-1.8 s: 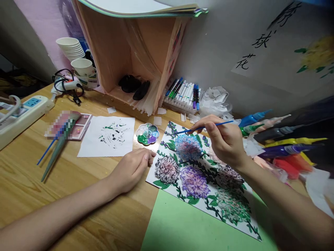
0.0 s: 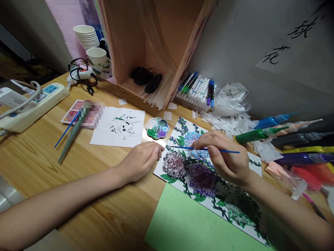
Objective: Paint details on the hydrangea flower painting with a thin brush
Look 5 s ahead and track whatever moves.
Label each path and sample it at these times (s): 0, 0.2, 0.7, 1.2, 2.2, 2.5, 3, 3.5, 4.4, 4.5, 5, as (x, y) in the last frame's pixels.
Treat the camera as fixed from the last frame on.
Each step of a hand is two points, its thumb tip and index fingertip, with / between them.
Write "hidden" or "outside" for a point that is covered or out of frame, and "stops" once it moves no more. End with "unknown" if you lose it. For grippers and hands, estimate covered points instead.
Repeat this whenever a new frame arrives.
thin blue paintbrush: (204, 149) (198, 149) (199, 146) (210, 134) (207, 144) (207, 136) (190, 134) (207, 145) (244, 168) stops
right hand: (206, 147)/(193, 151) (202, 146)/(191, 151) (206, 143)/(192, 147) (213, 130)/(197, 137) (214, 139)/(199, 146) (213, 133)/(196, 137) (198, 131)/(186, 134) unknown

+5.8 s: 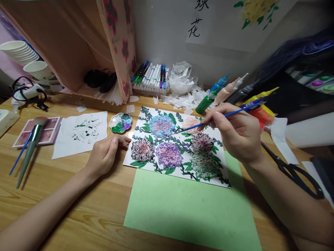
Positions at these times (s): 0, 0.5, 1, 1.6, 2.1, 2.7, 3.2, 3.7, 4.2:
thin blue paintbrush: (213, 120) (215, 127) (238, 135) (186, 179) (178, 177) (178, 176) (202, 151) (128, 120) (186, 164)
left hand: (118, 138)/(126, 147) (115, 138)/(124, 146) (194, 222)/(191, 205) (123, 191)/(131, 194) (98, 135)/(113, 151) (97, 135)/(112, 149) (89, 131)/(105, 144) (91, 130)/(104, 140) (92, 130)/(105, 139)
right hand: (210, 116)/(201, 126) (214, 125)/(208, 129) (233, 135)/(219, 139) (179, 178)/(174, 181) (173, 177)/(166, 181) (175, 174)/(169, 179) (185, 145)/(173, 153) (120, 116)/(126, 123) (187, 155)/(172, 166)

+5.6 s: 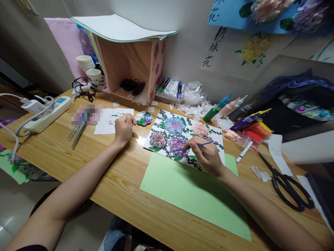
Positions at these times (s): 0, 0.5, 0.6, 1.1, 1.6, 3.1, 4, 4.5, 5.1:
thin blue paintbrush: (192, 147) (160, 117) (156, 116) (173, 117) (198, 164) (151, 114) (205, 177) (203, 175) (200, 173)
left hand: (129, 116)/(135, 126) (130, 118)/(136, 127) (132, 119)/(137, 128) (138, 122)/(142, 132) (139, 120)/(142, 132) (128, 118)/(134, 126) (148, 129)/(150, 141) stops
right hand: (193, 143)/(185, 151) (159, 112)/(157, 119) (153, 111)/(153, 118) (174, 115)/(166, 120) (202, 163)/(190, 165) (148, 108)/(150, 117) (205, 179)/(191, 173) (200, 176)/(188, 172) (199, 174)/(187, 170)

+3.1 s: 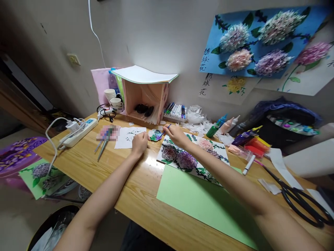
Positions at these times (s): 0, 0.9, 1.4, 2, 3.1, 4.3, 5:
thin blue paintbrush: (164, 130) (215, 181) (213, 180) (210, 179) (169, 129) (227, 164) (227, 164)
left hand: (145, 134)/(150, 141) (163, 142)/(164, 153) (163, 142)/(164, 153) (163, 142)/(164, 153) (153, 138)/(156, 146) (202, 179)/(202, 183) (202, 180)/(202, 184)
right hand: (163, 126)/(163, 133) (215, 182)/(203, 180) (211, 180)/(200, 179) (210, 179)/(199, 177) (170, 124)/(168, 131) (224, 163)/(218, 167) (226, 162)/(219, 167)

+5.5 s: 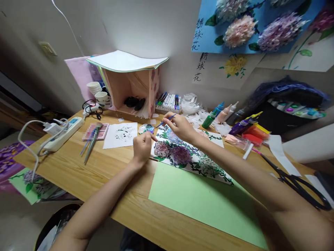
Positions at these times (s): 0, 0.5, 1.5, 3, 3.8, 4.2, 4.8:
thin blue paintbrush: (166, 121) (155, 124) (222, 166) (174, 121) (203, 119) (247, 130) (274, 147)
left hand: (148, 134)/(156, 142) (130, 126)/(138, 131) (165, 143)/(168, 152) (158, 139)/(161, 149) (162, 144)/(163, 154) (166, 147)/(168, 158) (191, 189)/(188, 197)
right hand: (164, 120)/(164, 124) (153, 122)/(154, 126) (221, 164)/(215, 168) (172, 122)/(170, 127) (204, 112)/(198, 122) (248, 127)/(238, 131) (277, 144)/(267, 144)

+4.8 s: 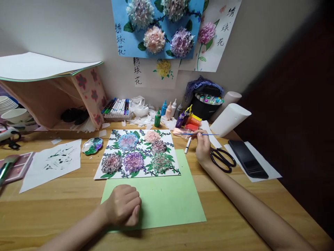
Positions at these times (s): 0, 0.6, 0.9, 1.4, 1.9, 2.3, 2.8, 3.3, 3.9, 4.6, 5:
thin blue paintbrush: (198, 135) (177, 131) (176, 131) (177, 131) (178, 130) (177, 130) (179, 130) (178, 131) (177, 133) (180, 131) (178, 129)
left hand: (136, 202)/(134, 213) (137, 182)/(134, 195) stops
right hand: (198, 132)/(194, 133) (178, 130)/(175, 133) (177, 130)/(174, 134) (177, 131)/(174, 134) (177, 129)/(174, 133) (176, 130)/(173, 133) (179, 130)/(176, 133) (177, 131)/(174, 134) (176, 132)/(173, 135) (179, 129)/(176, 132) (179, 129)/(176, 132)

